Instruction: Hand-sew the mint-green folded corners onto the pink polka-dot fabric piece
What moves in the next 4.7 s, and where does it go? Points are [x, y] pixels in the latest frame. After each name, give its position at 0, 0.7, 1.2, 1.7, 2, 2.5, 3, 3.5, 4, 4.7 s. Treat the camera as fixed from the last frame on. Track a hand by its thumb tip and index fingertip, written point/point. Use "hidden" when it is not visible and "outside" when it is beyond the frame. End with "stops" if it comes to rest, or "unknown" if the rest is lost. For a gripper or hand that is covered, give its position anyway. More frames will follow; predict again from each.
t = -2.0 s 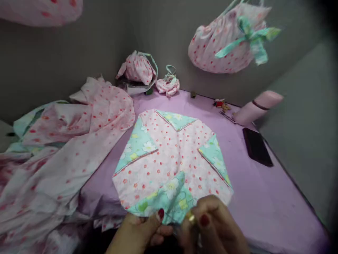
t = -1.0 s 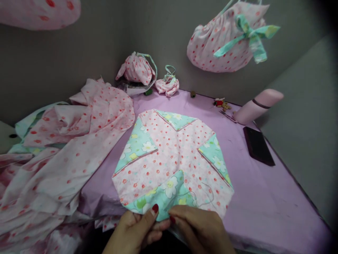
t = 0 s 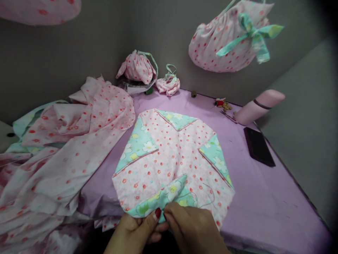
sewing needle with thread: [163, 213] [167, 214] [164, 212] [158, 209] [161, 219] [276, 189] [190, 203] [164, 213] stops
left hand: [166, 206]/[168, 201] [164, 208]/[169, 209] [166, 207]/[171, 210] [166, 208]/[171, 213] [164, 207]/[170, 215] [163, 207]/[164, 212] [162, 206]/[164, 209] [159, 204]/[163, 201] [158, 204]/[162, 200] [158, 204]/[164, 203]
right hand: [173, 211]/[169, 224] [174, 215]/[167, 222] [172, 213]/[166, 219] [164, 209]/[162, 218] [163, 212]/[158, 214] [278, 191]/[279, 195] [198, 205]/[191, 207] [171, 216]/[162, 228] [171, 214]/[165, 228] [169, 212]/[164, 222]

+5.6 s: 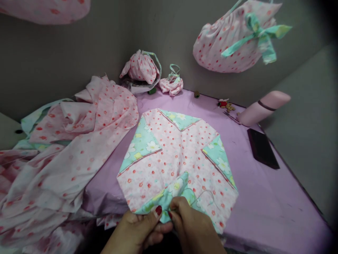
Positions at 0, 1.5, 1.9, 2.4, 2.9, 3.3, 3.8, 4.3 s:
sewing needle with thread: [167, 210] hidden [208, 197] [164, 209] [165, 215] [164, 213] [163, 212] [161, 210]
left hand: [166, 206]/[171, 208] [164, 206]/[165, 208] [163, 204]/[162, 206] [157, 201]/[158, 208] [158, 200]/[161, 204] [158, 201]/[161, 202] [160, 203]/[161, 200] [162, 207]/[163, 202]

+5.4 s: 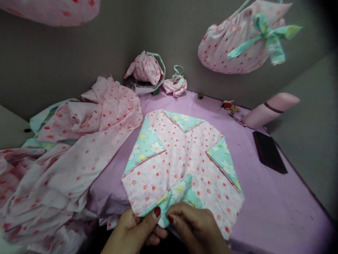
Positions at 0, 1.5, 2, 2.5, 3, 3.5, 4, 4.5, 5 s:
sewing needle with thread: [166, 215] hidden hidden [250, 205] [162, 214] [161, 213] [160, 213] [159, 211] [161, 213]
left hand: [164, 208]/[166, 214] [160, 203]/[157, 203] [158, 200]/[156, 203] [157, 202]/[156, 204] [158, 203]/[158, 207] [158, 207]/[157, 207] [158, 211]/[158, 210] [156, 213]/[160, 210] [158, 207]/[159, 209]

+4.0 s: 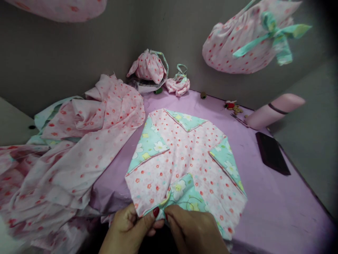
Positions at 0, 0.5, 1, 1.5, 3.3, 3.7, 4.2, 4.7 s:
sewing needle with thread: [163, 212] [162, 210] [164, 212] [165, 213] [306, 202] [167, 213] [160, 209] [159, 209]
left hand: [162, 210]/[161, 209] [160, 212]/[163, 209] [162, 206]/[162, 208] [163, 209]/[163, 215] [161, 203]/[158, 201] [158, 207]/[157, 206] stops
right hand: [172, 214]/[168, 226] [170, 210]/[165, 221] [173, 214]/[166, 221] [173, 214]/[163, 221] [296, 195]/[293, 204] [178, 216]/[170, 221] [169, 212]/[160, 220] [168, 209]/[162, 221]

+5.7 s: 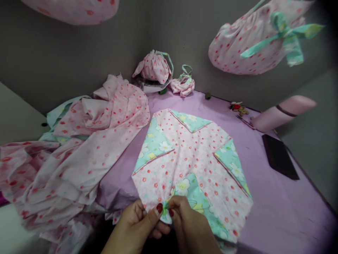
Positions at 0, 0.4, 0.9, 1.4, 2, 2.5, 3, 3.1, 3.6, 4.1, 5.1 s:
sewing needle with thread: [166, 207] [160, 205] hidden hidden [164, 209] [164, 208] [163, 208] [164, 207] [165, 207] [164, 207] [211, 207]
left hand: [168, 204]/[165, 215] [167, 205]/[167, 217] [165, 206]/[164, 207] [161, 203]/[160, 205] [162, 203]/[160, 205] [162, 202]/[161, 202] [161, 204]/[162, 205] [161, 204]/[163, 203] [162, 203]/[162, 203] [165, 206]/[163, 207] [162, 203]/[161, 200]
right hand: [173, 207]/[168, 211] [164, 208]/[161, 215] unknown

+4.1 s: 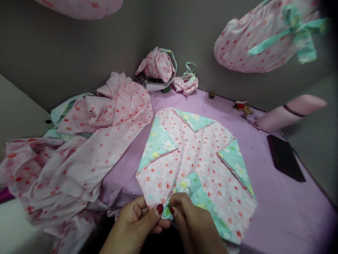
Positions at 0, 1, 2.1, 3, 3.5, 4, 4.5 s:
sewing needle with thread: [167, 207] [217, 208] hidden [164, 207] stops
left hand: [169, 205]/[167, 206] [166, 203]/[165, 199] [164, 203]/[163, 201] [161, 205]/[162, 200] [160, 204]/[163, 204] [162, 201]/[164, 198] [165, 203]/[169, 203]
right hand: [176, 207]/[169, 211] [221, 208]/[212, 213] unknown

